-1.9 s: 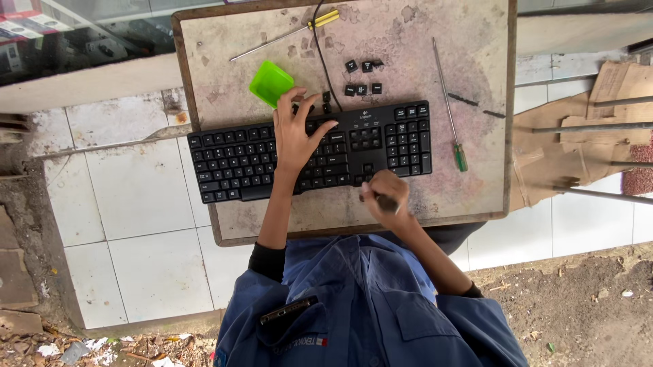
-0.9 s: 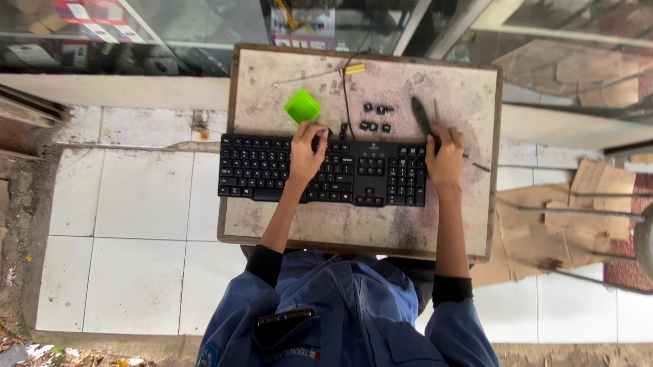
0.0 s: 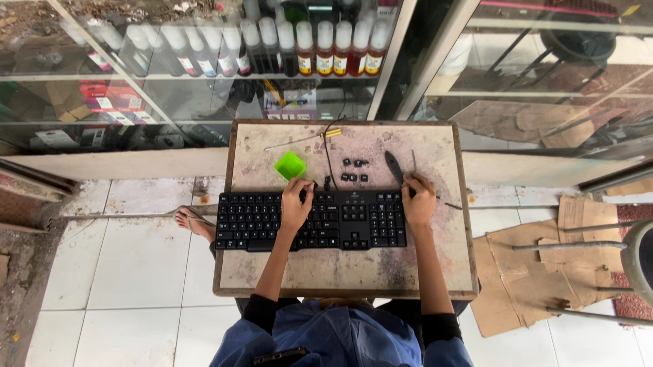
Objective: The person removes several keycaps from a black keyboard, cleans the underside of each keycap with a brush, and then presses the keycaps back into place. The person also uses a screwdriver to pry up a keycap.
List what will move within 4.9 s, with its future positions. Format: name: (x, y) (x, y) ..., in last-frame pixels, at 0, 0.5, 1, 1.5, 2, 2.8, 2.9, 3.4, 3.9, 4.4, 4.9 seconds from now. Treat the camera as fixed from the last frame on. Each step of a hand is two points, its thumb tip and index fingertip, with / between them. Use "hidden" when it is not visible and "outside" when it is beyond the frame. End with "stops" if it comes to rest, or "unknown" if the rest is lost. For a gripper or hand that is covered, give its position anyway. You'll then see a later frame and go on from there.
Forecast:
green-handled screwdriver: (415, 168) (415, 168) (432, 192) (410, 182) (406, 178) stops
left hand: (310, 184)/(313, 185) (309, 185)/(313, 186) (309, 184)/(313, 185) (310, 184)/(313, 186) (309, 185)/(313, 186) (335, 221)/(335, 211) (334, 219)/(334, 206) stops
right hand: (407, 184)/(405, 176) (415, 207)/(424, 192) (443, 224)/(446, 207) (431, 202)/(423, 189) (367, 179)/(356, 173) (369, 202)/(369, 191) (377, 199)/(377, 193) (376, 209)/(377, 207) (361, 176)/(364, 166) (366, 181)/(368, 175) (356, 185)/(364, 185)

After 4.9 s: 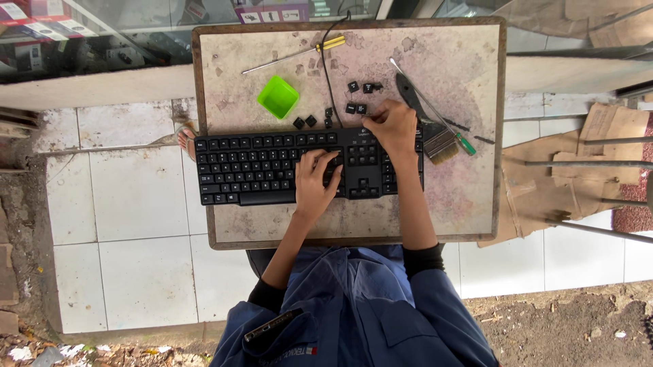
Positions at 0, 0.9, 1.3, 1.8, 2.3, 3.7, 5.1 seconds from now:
black-handled paintbrush: (423, 119) (419, 109) (419, 115) (483, 111) (407, 123) (452, 121) (437, 133)
black keycap: (371, 118) (337, 105) (327, 106) (339, 112) (349, 119) (379, 108) hidden
black keycap: (361, 108) (361, 108) (361, 108) (361, 108) hidden hidden (387, 115)
left hand: (338, 164)/(338, 154) (334, 110)/(340, 95) (323, 113)/(329, 93) (336, 118)/(343, 101) (351, 127)/(350, 115) (379, 110)/(384, 103) (375, 118)/(382, 109)
right hand: (365, 118)/(375, 118) (424, 127)/(431, 117) (432, 147)/(428, 121) (449, 118)/(468, 104) (366, 123)/(385, 119) (429, 107)/(440, 114) (422, 104)/(414, 127)

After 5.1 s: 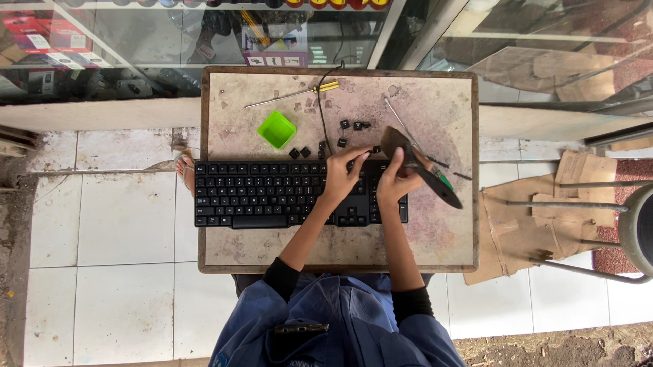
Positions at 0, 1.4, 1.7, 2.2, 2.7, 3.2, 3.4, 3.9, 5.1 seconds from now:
black-handled paintbrush: (420, 167) (410, 155) (418, 159) (431, 160) (431, 159) (415, 156) (415, 155) (424, 160) (420, 158)
black keycap: (377, 150) hidden (362, 145) stops
black keycap: (342, 143) (354, 151) (373, 168) (347, 145) stops
black keycap: (345, 124) (345, 124) (345, 124) (345, 124) (347, 124) (362, 138) (357, 141) (346, 121) (351, 131)
black keycap: (358, 125) (358, 125) (358, 125) (358, 125) (358, 125) (358, 125) (358, 125) (358, 125) (373, 144)
left hand: (366, 152)/(372, 144) (355, 158)/(352, 149) (376, 173)/(374, 164) (346, 143)/(345, 143) (346, 139)/(346, 131) (360, 145)/(359, 133) (356, 146)/(356, 136) (347, 123)/(351, 111) (374, 147)/(375, 139)
right hand: (406, 140)/(400, 161) (380, 152)/(389, 150) (390, 151)/(401, 152) (408, 145)/(418, 149) (407, 145)/(417, 148) (388, 148)/(401, 147) (382, 152)/(394, 151) (401, 150)/(408, 152) (395, 153)/(406, 156)

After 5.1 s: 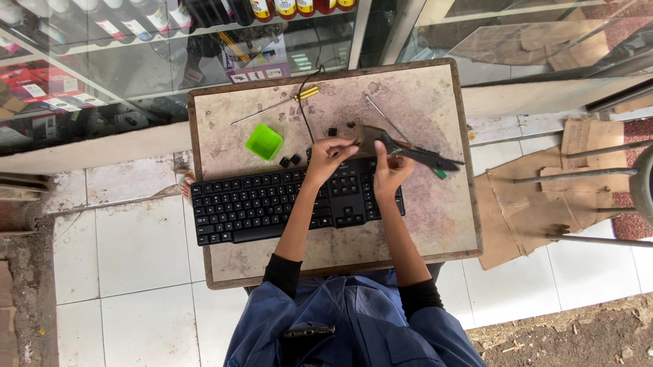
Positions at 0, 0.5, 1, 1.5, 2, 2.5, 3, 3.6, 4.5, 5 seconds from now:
black-handled paintbrush: (404, 150) (410, 150) (411, 150) (412, 150) (413, 151) (401, 151) (422, 153) (392, 172) (375, 179) (375, 179)
black keycap: (356, 143) (342, 129) stops
black keycap: (351, 124) (351, 124) (351, 124) (351, 124) (352, 122) (349, 148) (288, 172) (293, 171) (327, 180) (337, 179)
left hand: (356, 146)/(357, 138) (342, 126)/(344, 122) (342, 121)/(346, 123) (341, 118)/(344, 119) (353, 118)/(355, 115) (349, 150)/(346, 146) (282, 177)/(289, 163) (290, 177)/(295, 158) (325, 186)/(318, 164) (320, 182)/(319, 167)
right hand: (380, 148)/(391, 150) (387, 142)/(397, 145) (386, 142)/(395, 147) (387, 144)/(396, 149) (389, 146)/(398, 150) (378, 148)/(388, 145) (404, 162)/(428, 146) (400, 170)/(398, 162) (337, 181)/(330, 174) (347, 178)/(340, 176)

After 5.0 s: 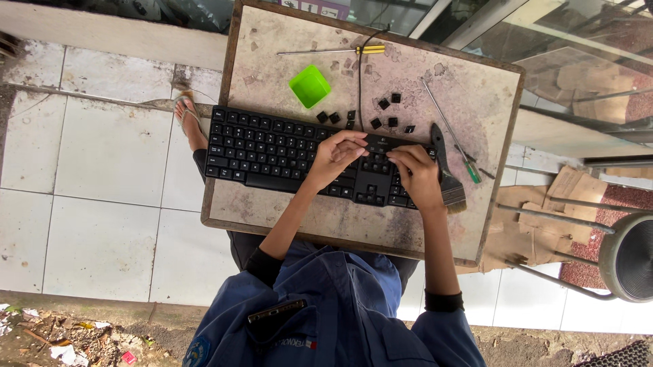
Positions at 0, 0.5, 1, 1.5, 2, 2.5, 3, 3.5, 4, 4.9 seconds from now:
black keycap: (409, 128) (409, 128) (409, 128) (409, 128) (409, 128) (409, 128) (411, 132) (369, 166) (382, 166) (382, 167)
left hand: (363, 151)/(366, 135) (362, 151)/(365, 137) (362, 152)/(365, 138) (383, 217)/(393, 154) (379, 204)/(395, 157) (367, 156)/(369, 134) (366, 157)/(370, 141) (368, 169)/(377, 155) (368, 168)/(371, 135) (371, 169)/(383, 158)
right hand: (393, 157)/(387, 152) (388, 162)/(388, 152) (387, 161)/(387, 158) (374, 201)/(391, 166) (372, 201)/(388, 168) (413, 170)/(391, 161) (415, 128)/(413, 124) (373, 168)/(376, 158) (378, 172)/(385, 156) (389, 172)/(386, 167)

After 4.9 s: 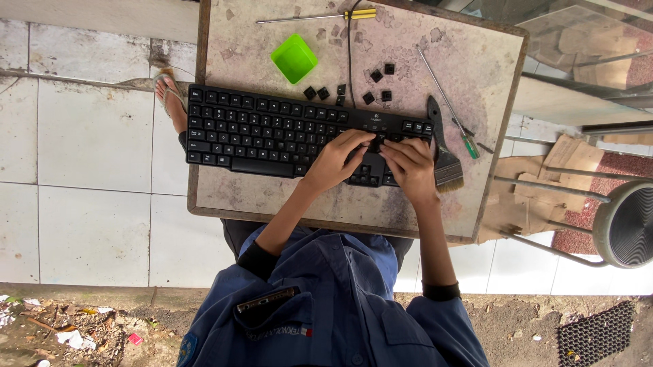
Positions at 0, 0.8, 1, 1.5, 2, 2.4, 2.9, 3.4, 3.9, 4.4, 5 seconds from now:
black keycap: (387, 96) (387, 96) (387, 96) (387, 96) (385, 91) (371, 137) (365, 144) (366, 136) (367, 136) (366, 137) (375, 140)
left hand: (364, 148)/(377, 135) (373, 155)/(379, 140) (377, 183)/(378, 150) (378, 188)/(379, 154) (372, 153)/(369, 145) (367, 149)/(369, 129) (364, 148)/(368, 137) (355, 140)/(362, 126) (355, 139)/(363, 127) (358, 142)/(365, 128) (383, 148)/(373, 132)
right hand: (383, 150)/(380, 146) (379, 148)/(380, 148) (380, 154)/(384, 157) (383, 160)/(385, 162) (383, 93)/(381, 81) (378, 136)/(374, 128) (364, 151)/(363, 140) (373, 138)/(369, 137) (372, 137)/(372, 141) (372, 138)/(373, 141) (372, 142)/(378, 149)

